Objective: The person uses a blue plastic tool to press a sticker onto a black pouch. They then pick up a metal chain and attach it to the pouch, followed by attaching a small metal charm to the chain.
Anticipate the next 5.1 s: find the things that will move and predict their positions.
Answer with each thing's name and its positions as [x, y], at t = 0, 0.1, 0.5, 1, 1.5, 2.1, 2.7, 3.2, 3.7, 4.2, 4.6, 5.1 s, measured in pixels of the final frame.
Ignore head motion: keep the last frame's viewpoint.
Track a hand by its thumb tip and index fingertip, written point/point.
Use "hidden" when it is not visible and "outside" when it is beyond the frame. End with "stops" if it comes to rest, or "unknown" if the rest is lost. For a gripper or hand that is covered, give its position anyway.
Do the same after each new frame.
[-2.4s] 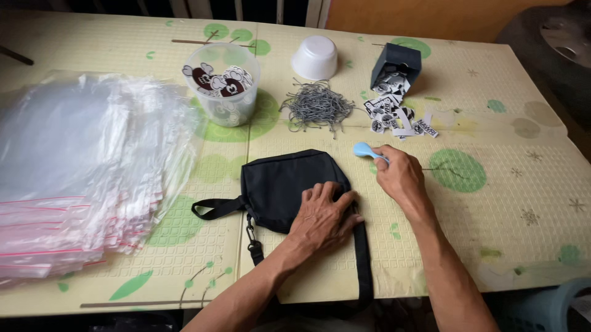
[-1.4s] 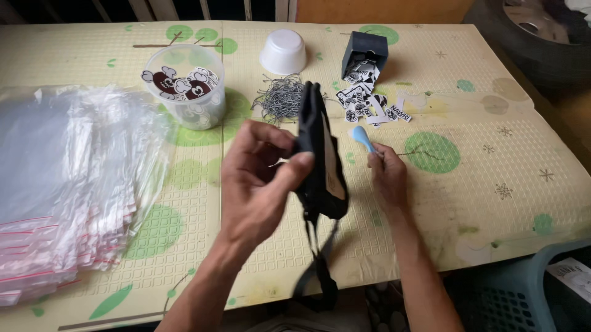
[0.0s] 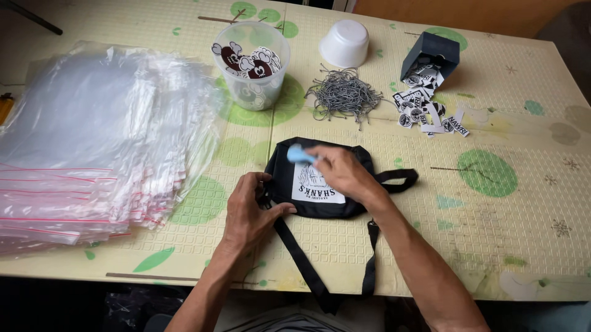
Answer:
light blue plastic brush: [307, 157] [306, 196] [314, 175] [333, 180] [344, 174] [360, 202] [363, 170] [318, 152] [378, 159] [284, 167] [284, 168] [378, 210]
left hand: [295, 207]/[268, 178] [295, 208]/[269, 178] [295, 207]/[277, 173] [298, 208]/[276, 173] [299, 207]/[276, 173] [299, 206]/[276, 172] [300, 208]/[276, 175] [299, 208]/[276, 175] [300, 208]/[276, 176] [298, 209]/[254, 161] [300, 208]/[260, 163] [299, 210]/[276, 175]
right hand: [320, 162]/[306, 155] [318, 191]/[301, 190] [330, 178]/[319, 172] [342, 186]/[328, 186] [357, 179]/[344, 175] [374, 199]/[356, 197] [369, 178]/[357, 168] [328, 162]/[317, 148] [398, 177]/[380, 154] [297, 175]/[281, 165] [296, 175]/[286, 162] [393, 221]/[380, 206]

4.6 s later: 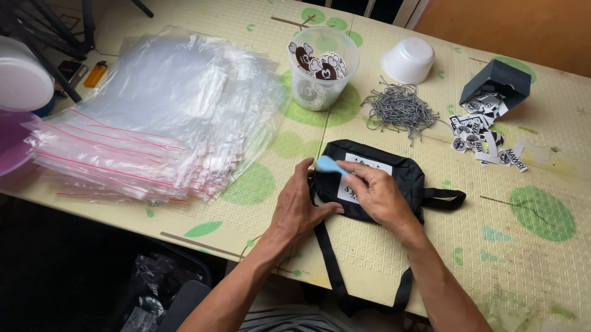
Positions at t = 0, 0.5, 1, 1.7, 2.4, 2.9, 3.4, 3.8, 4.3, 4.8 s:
light blue plastic brush: [336, 168] [422, 225] [417, 228] [352, 143] [439, 195] [430, 184] [428, 186] [449, 166] [456, 209] [419, 264]
left hand: [343, 209]/[311, 159] [340, 211]/[322, 174] [339, 210]/[321, 175] [372, 193]/[360, 164] [383, 192]/[365, 163] [406, 164]/[404, 151] [400, 157]/[393, 148] stops
right hand: [347, 176]/[339, 162] [438, 238]/[424, 222] [424, 247]/[422, 222] [359, 153]/[348, 136] [455, 204]/[434, 198] [408, 195]/[429, 191] [416, 201]/[423, 192] [454, 177]/[451, 157] [468, 220]/[450, 205] [434, 270]/[415, 257]

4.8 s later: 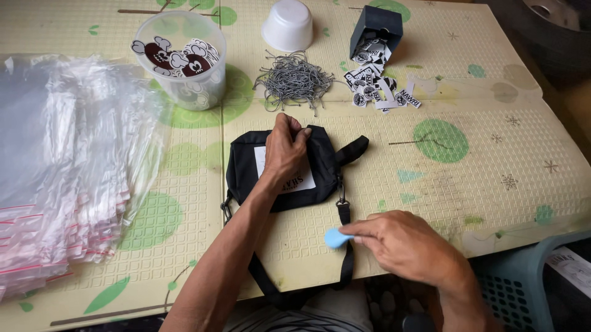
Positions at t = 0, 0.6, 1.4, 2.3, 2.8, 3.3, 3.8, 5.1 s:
light blue plastic brush: [344, 238] [338, 172] [360, 193] [339, 187] [312, 200] [356, 213] [337, 215] [345, 184]
left hand: [307, 130]/[296, 130] [317, 160]/[311, 139] [330, 181]/[312, 175] [309, 167]/[321, 171] [308, 165]/[319, 164] [298, 213]/[293, 210] [302, 218]/[289, 211] [281, 177]/[276, 185]
right hand: [357, 239]/[339, 231] [348, 188]/[343, 166] [347, 209]/[365, 185] [337, 206]/[343, 183] [319, 221]/[317, 196] [357, 227]/[361, 203] [339, 231]/[342, 211] [350, 199]/[348, 183]

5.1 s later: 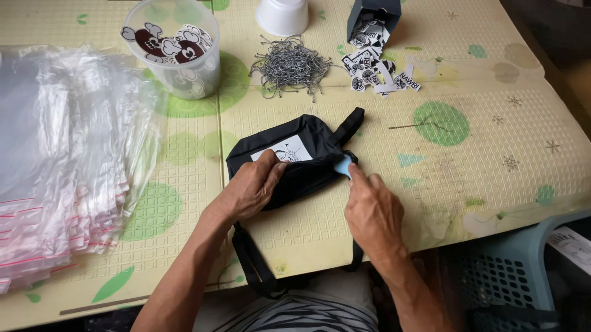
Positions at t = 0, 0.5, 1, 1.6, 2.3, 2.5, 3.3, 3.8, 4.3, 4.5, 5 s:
black pouch with strap and white patch: [288, 162] [287, 163] [287, 150] [281, 149] [282, 146] [282, 147] [282, 152] stops
light blue plastic brush: [347, 170] [309, 191] [418, 156] [387, 147] [392, 155] stops
left hand: [282, 165]/[277, 174] [282, 170]/[272, 177] [291, 169]/[284, 166] [281, 189]/[255, 143] [271, 178]/[247, 136] [271, 194]/[259, 154] [259, 152]/[252, 162] [256, 137]/[246, 155] [236, 112]/[245, 152] [235, 110]/[245, 153] [236, 111]/[251, 153]
right hand: [353, 185]/[350, 169] [316, 204]/[314, 184] [418, 172]/[420, 157] [386, 160]/[391, 148] [306, 148]/[318, 132] [313, 144]/[318, 125] [234, 185]/[243, 182] [228, 173]/[239, 174] [220, 169]/[239, 172] [225, 173]/[237, 172] [231, 174]/[235, 178]

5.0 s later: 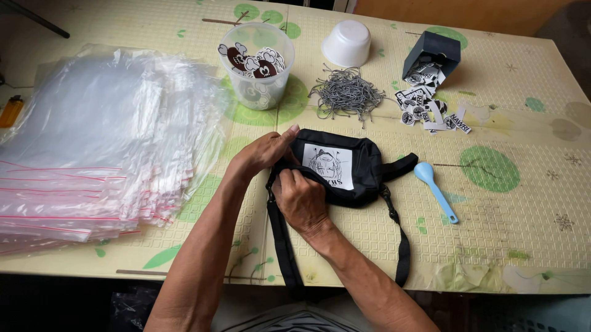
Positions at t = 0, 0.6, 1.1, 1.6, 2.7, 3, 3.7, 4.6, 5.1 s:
left hand: [301, 124]/[303, 163] [302, 167]/[301, 169] [302, 172]/[300, 170] [342, 195]/[324, 182] [349, 178]/[351, 177] [349, 176]/[355, 171] [358, 186]/[355, 177] [347, 187]/[350, 175] [360, 188]/[351, 176]
right hand: [281, 179]/[284, 183] [288, 192]/[295, 199] [325, 204]/[332, 211] [385, 221]/[399, 215] [360, 197]/[362, 192] [349, 202]/[352, 191] [376, 167]/[379, 155] [367, 184]/[372, 179] [378, 176]/[382, 159]

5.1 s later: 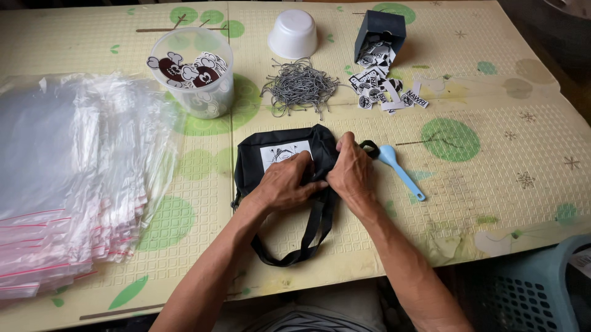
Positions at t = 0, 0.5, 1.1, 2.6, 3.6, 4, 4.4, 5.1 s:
right hand: [340, 167]/[340, 150] [316, 203]/[336, 199] [329, 181]/[337, 171] [318, 187]/[319, 187] [337, 183]/[339, 155] [325, 181]/[339, 151] [335, 179]/[337, 157] [329, 176]/[334, 143]

